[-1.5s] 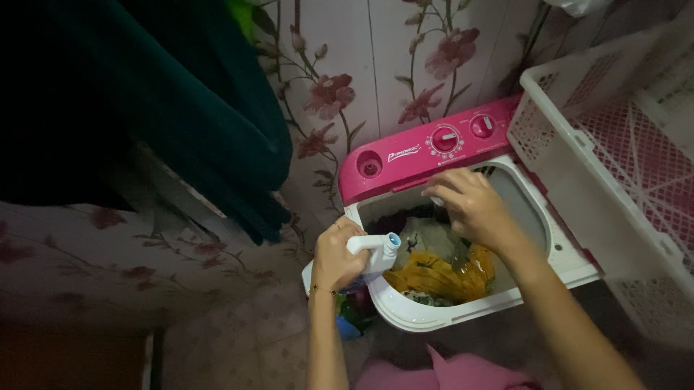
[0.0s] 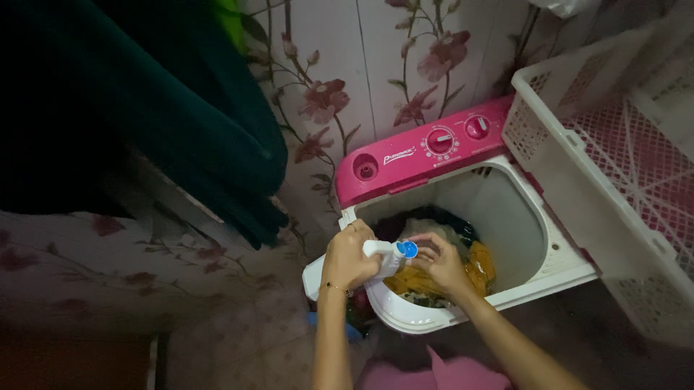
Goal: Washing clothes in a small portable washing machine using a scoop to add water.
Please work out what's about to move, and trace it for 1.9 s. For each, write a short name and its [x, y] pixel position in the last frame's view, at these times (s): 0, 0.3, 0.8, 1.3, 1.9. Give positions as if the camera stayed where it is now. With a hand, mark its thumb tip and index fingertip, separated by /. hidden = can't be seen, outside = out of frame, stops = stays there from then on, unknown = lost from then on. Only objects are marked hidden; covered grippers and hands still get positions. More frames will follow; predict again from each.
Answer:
white detergent bottle: [367, 263] [373, 263] [364, 258] [363, 256] [384, 247]
small white bottle cap: [410, 250] [413, 251] [434, 210] [492, 169] [538, 163]
left hand: [374, 251]/[371, 242] [376, 252]/[373, 244] [355, 247]/[354, 240] [358, 243]/[357, 237] [381, 234]/[380, 227]
right hand: [407, 263]/[409, 241] [412, 261]/[415, 241] [432, 222]/[438, 198] [488, 180]/[494, 158] [536, 174]/[535, 148]

